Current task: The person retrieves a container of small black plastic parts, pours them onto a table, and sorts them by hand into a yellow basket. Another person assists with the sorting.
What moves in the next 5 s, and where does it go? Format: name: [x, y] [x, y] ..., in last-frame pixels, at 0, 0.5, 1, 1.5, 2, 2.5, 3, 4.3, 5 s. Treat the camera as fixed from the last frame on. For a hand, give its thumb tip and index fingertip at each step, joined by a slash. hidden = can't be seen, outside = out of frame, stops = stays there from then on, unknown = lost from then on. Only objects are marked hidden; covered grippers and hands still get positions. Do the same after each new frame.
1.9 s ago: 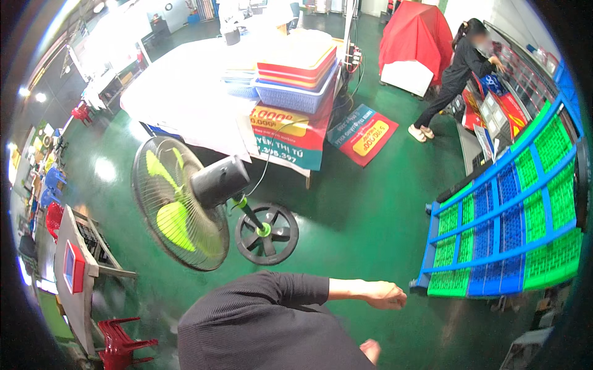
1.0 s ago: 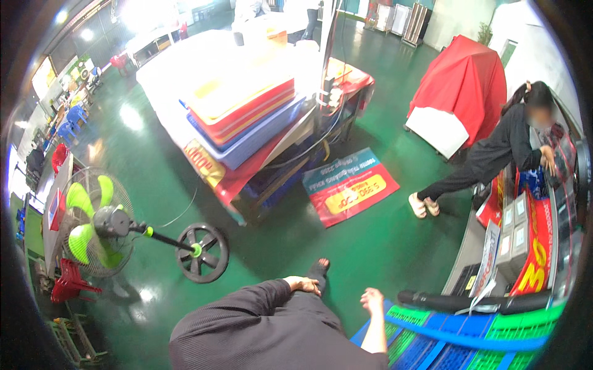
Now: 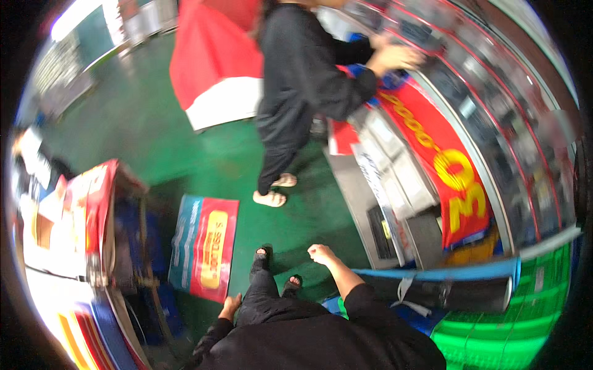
left hand: [244, 294]/[241, 292] [242, 223]/[236, 223] [312, 195]/[319, 199] [422, 178]/[420, 193] [423, 42]/[451, 60] [439, 121]/[443, 137] [410, 185]/[394, 193] [377, 145]/[379, 170] [366, 134]/[371, 152]
right hand: [315, 253]/[313, 252] [323, 291]/[323, 295] [329, 267]/[330, 267] [367, 224]/[364, 223] [370, 220]/[369, 220] [369, 217]/[366, 215] [370, 212]/[369, 210] [419, 61]/[418, 58] [402, 43]/[399, 40]

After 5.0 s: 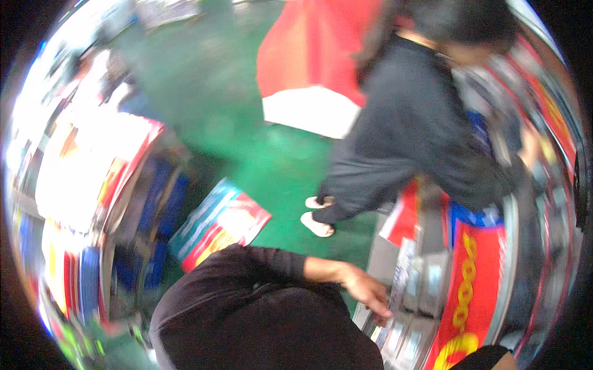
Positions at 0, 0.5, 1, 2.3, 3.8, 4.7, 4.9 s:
left hand: [387, 313]/[379, 323] [262, 255]/[276, 257] [290, 268]/[300, 261] [343, 267]/[347, 265] [496, 170]/[505, 172] [192, 202]/[188, 192] [190, 171]/[186, 160]

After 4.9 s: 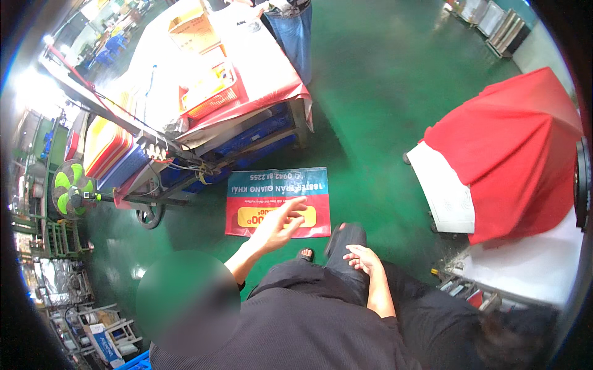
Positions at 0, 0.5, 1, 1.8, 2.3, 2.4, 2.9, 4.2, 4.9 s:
red plastic lid: hidden hidden hidden hidden hidden hidden outside outside [246, 24]
left hand: [301, 220]/[306, 199] [318, 189]/[311, 197] [335, 157]/[334, 169] [347, 106]/[357, 106] [319, 56]/[319, 60] [308, 51]/[308, 53] [270, 48]/[270, 50] [260, 44]/[250, 48] [240, 37]/[236, 40]
right hand: [351, 248]/[348, 249] [381, 177]/[380, 174] [372, 107]/[372, 109] [365, 99]/[361, 93] [360, 71]/[360, 77] [353, 66]/[354, 72] [323, 49]/[320, 54] [315, 44]/[314, 50] [270, 35]/[268, 41]

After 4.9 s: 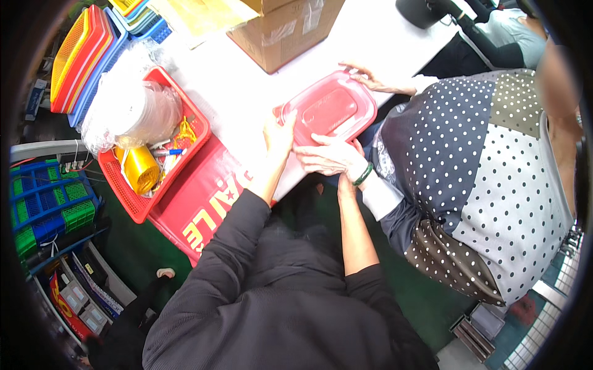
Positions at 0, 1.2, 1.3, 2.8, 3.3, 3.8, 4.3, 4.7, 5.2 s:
red plastic lid: [327, 111] [252, 246] [249, 252] [61, 246] [30, 171] hidden hidden hidden hidden
clear plastic container: [324, 118] [251, 235] [248, 240] [63, 245] [32, 171] hidden hidden hidden hidden
left hand: [291, 114]/[284, 105] [213, 221]/[213, 203] [212, 227]/[213, 209] [70, 248]/[71, 241] [38, 176]/[41, 169] [39, 88]/[44, 85] unknown
right hand: [341, 147]/[332, 143] [301, 199]/[299, 198] [298, 203]/[297, 204] [73, 221]/[75, 220] [40, 156]/[47, 152] [42, 90]/[48, 82] unknown

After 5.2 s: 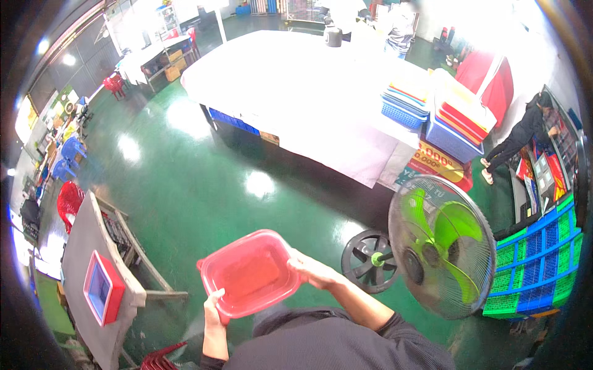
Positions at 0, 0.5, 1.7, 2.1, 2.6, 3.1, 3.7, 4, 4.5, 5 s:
red plastic lid: [250, 274] [266, 130] [245, 73] [253, 66] [217, 81] [176, 89] [138, 99] [134, 88] [125, 87] [122, 80]
clear plastic container: [252, 276] [267, 131] [246, 73] [254, 67] [220, 81] [179, 90] [143, 101] [135, 88] [125, 87] [122, 80]
yellow plastic basket: [410, 81] [410, 81] [417, 88] [419, 78] [347, 54] [263, 60] [165, 69] [171, 75] [146, 72] [140, 64]
left hand: [221, 290]/[227, 277] [241, 134]/[248, 133] [232, 72]/[235, 75] [241, 66]/[244, 69] [205, 82]/[208, 85] [166, 91]/[170, 94] [133, 100]/[135, 105] [128, 91]/[129, 92] [121, 88]/[122, 91] [117, 82]/[119, 83]
right hand: [291, 263]/[279, 246] [370, 109]/[367, 113] [431, 96]/[429, 105] [434, 87]/[433, 91] [349, 67]/[350, 69] [259, 67]/[262, 68] [170, 68]/[171, 70] [170, 74]/[171, 75] [149, 69]/[149, 69] [140, 61]/[141, 62]

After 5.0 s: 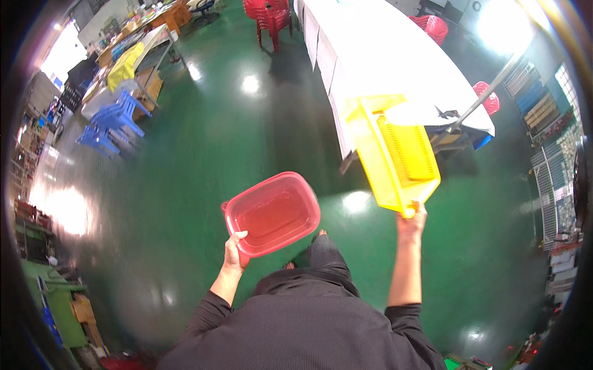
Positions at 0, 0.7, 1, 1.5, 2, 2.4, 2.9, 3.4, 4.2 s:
red plastic lid: [272, 214] [271, 53] [291, 9] [326, 3] [337, 10] [341, 10] outside [361, 23] [362, 18]
clear plastic container: [274, 216] [270, 60] [291, 12] [326, 3] [336, 10] [340, 10] [337, 11] [337, 11] [352, 12]
yellow plastic basket: [394, 154] [358, 42] [365, 39] [369, 33] [366, 26] stops
pile of small black plastic parts: hidden hidden hidden hidden hidden hidden hidden [336, 15] [351, 15]
left hand: [242, 232]/[249, 223] [255, 62]/[257, 64] [277, 9]/[280, 12] outside/[320, 2] [333, 4]/[335, 10] [337, 5]/[339, 12] [334, 4]/[337, 9] [332, 4]/[335, 9] [344, 8]/[353, 6]
right hand: [415, 196]/[413, 192] [360, 47]/[361, 49] [364, 38]/[366, 39] [369, 25]/[374, 27] [344, 12]/[346, 16] [347, 10]/[350, 14] outside/[349, 2] [362, 23]/[363, 28] [350, 17]/[356, 19]

